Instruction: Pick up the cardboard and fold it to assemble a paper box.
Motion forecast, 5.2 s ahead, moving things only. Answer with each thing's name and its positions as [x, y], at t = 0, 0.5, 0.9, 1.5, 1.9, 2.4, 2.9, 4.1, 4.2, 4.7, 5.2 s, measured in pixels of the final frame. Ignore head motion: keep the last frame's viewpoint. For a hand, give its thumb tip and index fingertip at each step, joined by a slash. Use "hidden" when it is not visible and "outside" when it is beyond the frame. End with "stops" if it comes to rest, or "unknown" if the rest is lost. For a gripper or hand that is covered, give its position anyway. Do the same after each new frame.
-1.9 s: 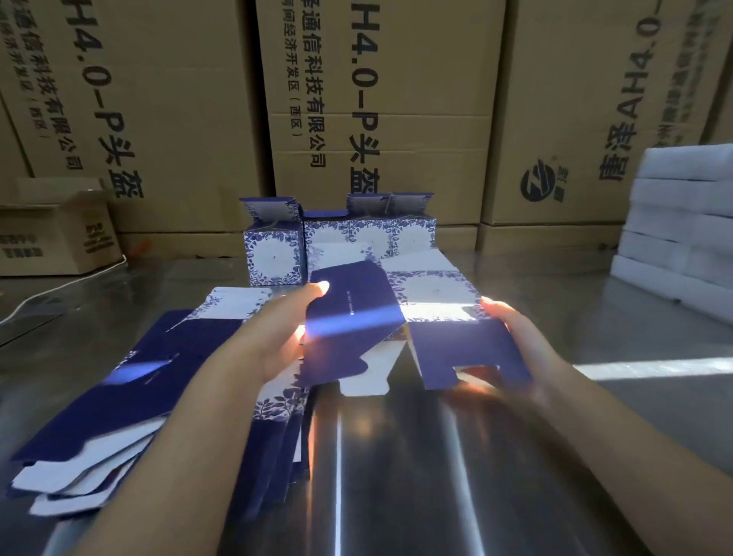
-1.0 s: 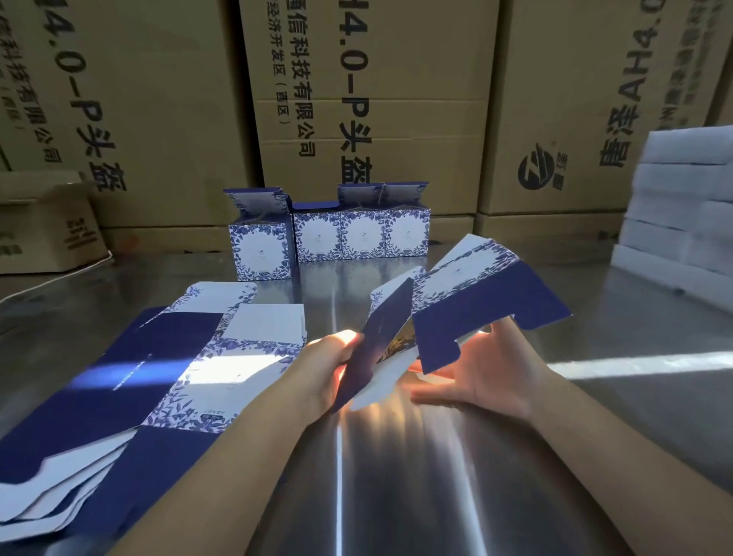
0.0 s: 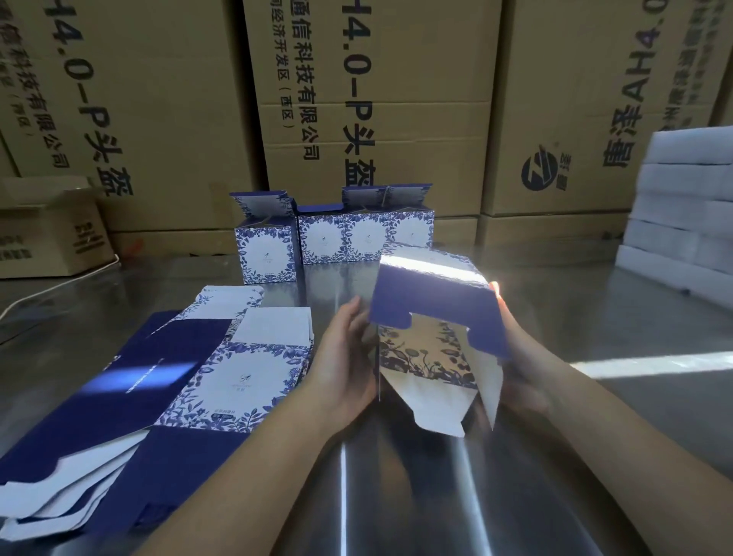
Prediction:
blue and white floral paper box: [435, 323] [411, 333] [416, 340] [418, 342] [415, 343] [414, 343] [414, 340] [414, 334] [414, 323] [422, 312] [410, 333]
left hand: [366, 300]/[401, 307] [337, 276]/[402, 312] [361, 341]/[354, 346] [363, 354]/[361, 350] [358, 355]/[354, 354] [366, 349]/[360, 348] [379, 337]/[376, 344] [364, 312]/[363, 335] [359, 302]/[374, 323] [366, 314]/[375, 333] [333, 347]/[339, 348]
right hand: [480, 283]/[438, 307] [458, 324]/[445, 329] [452, 342]/[458, 351] [451, 342]/[461, 343] [453, 346]/[465, 347] [457, 343]/[467, 345] [456, 320]/[463, 336] [460, 317]/[453, 330] [463, 306]/[444, 310] [460, 299]/[423, 304] [465, 336]/[467, 338]

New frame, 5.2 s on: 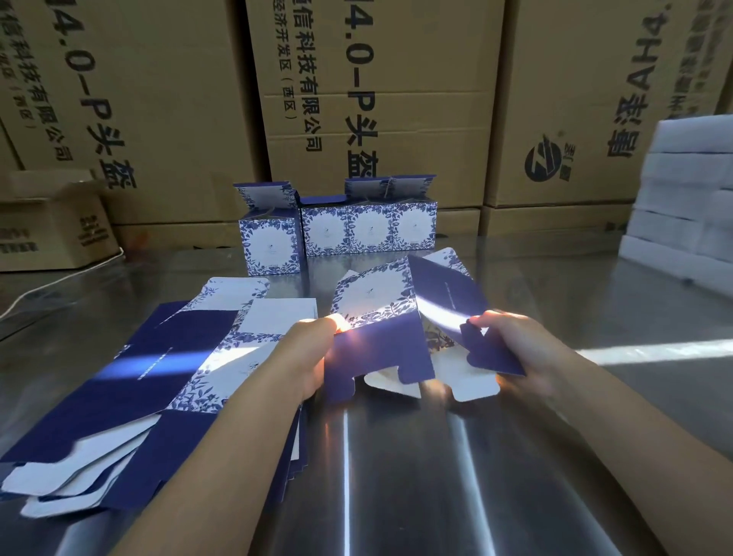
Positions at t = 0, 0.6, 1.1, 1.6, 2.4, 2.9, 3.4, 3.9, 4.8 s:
blue and white floral paper box: [415, 321] [410, 311] [419, 314] [415, 287] [407, 302] [406, 291] [411, 259] [385, 278] [417, 295]
left hand: [339, 336]/[345, 336] [336, 327]/[319, 308] [350, 305]/[327, 285] [348, 316]/[344, 268] [362, 323]/[346, 261] [352, 310]/[326, 261] [411, 299]/[354, 261] [336, 277]/[351, 286] unknown
right hand: [469, 324]/[471, 326] [475, 322]/[472, 320] [478, 293]/[462, 308] [454, 304]/[457, 278] [462, 320]/[453, 269] [484, 316]/[469, 293] [449, 303]/[450, 283] [488, 306]/[475, 269] unknown

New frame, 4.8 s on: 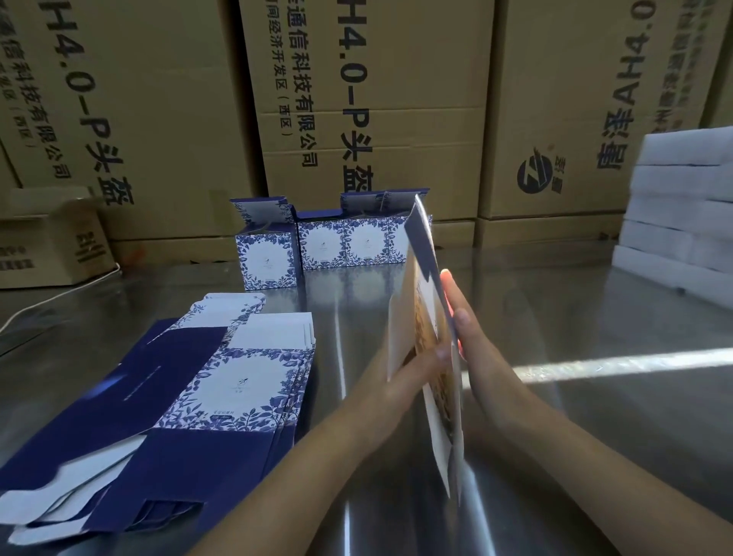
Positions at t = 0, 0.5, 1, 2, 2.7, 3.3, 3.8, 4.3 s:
blue and white floral paper box: [411, 310] [433, 322] [433, 336] [446, 325] [438, 345] [433, 346] [433, 347] [417, 357]

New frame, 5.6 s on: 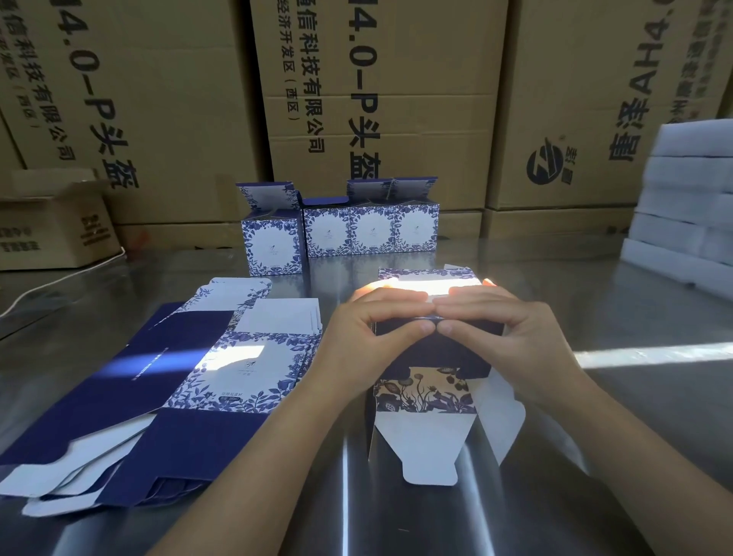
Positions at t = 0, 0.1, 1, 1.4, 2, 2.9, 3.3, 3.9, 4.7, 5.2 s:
blue and white floral paper box: [429, 358] [430, 358] [429, 356] [425, 356] [420, 345] [418, 345] [424, 345] [427, 347] [426, 350] [412, 336]
left hand: [430, 321]/[437, 298] [431, 321]/[439, 297] [419, 319]/[426, 294] [413, 320]/[420, 297] [392, 307]/[404, 295] [398, 310]/[409, 296] [409, 312]/[417, 295] [425, 317]/[435, 292] [425, 319]/[437, 297] [392, 302]/[395, 287]
right hand: [442, 327]/[433, 308] [442, 328]/[432, 306] [447, 325]/[439, 304] [445, 325]/[438, 304] [460, 315]/[456, 295] [455, 315]/[453, 297] [455, 310]/[452, 300] [443, 317]/[435, 297] [441, 316]/[435, 305] [479, 300]/[467, 280]

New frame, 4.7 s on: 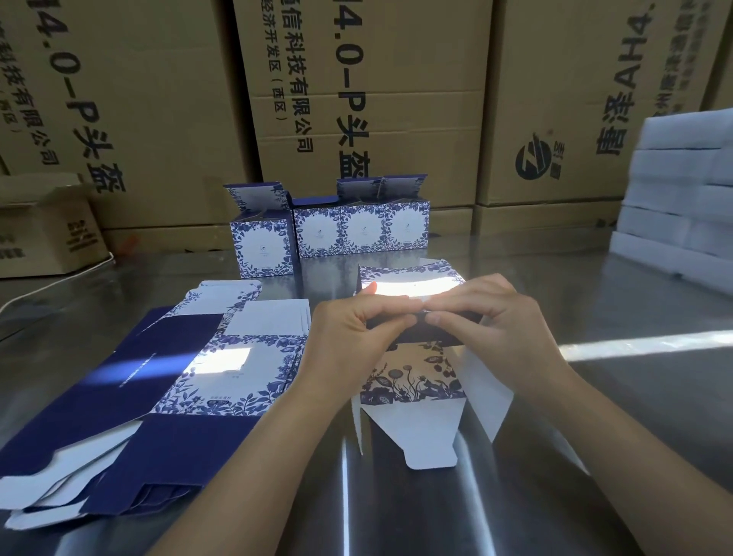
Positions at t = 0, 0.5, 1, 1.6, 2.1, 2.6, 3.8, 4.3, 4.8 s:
blue and white floral paper box: [415, 347] [400, 334] [395, 331] [400, 303] [425, 323] [406, 323] [422, 329] [412, 340] [393, 330]
left hand: [413, 316]/[423, 294] [380, 301]/[382, 286] [380, 310]/[366, 285] [362, 294]/[344, 276] [392, 334]/[362, 290] [372, 334]/[371, 289] [381, 324]/[365, 306] [410, 320]/[403, 281] [387, 311]/[384, 290]
right hand: [429, 314]/[423, 303] [467, 296]/[454, 276] [445, 370]/[409, 342] [455, 298]/[462, 262] [461, 296]/[456, 267] [441, 315]/[439, 268] [458, 298]/[465, 281] [443, 309]/[452, 293] [418, 301]/[413, 285]

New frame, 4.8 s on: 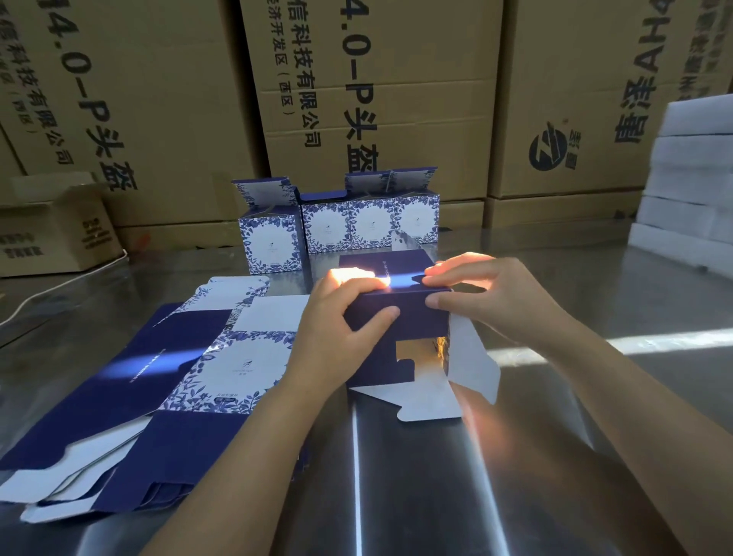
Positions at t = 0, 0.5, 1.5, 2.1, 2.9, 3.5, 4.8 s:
blue and white floral paper box: [401, 327] [409, 326] [412, 330] [412, 329] [421, 335] [421, 335] [428, 336]
left hand: [394, 308]/[391, 286] [405, 307]/[404, 285] [401, 302]/[408, 280] [401, 302]/[409, 280] [409, 306]/[418, 288] [410, 306]/[418, 287] [420, 307]/[427, 286]
right hand: [426, 297]/[421, 281] [438, 300]/[430, 283] [448, 297]/[443, 281] [450, 297]/[446, 282] [439, 305]/[435, 290] [434, 307]/[429, 289] [430, 313]/[420, 292]

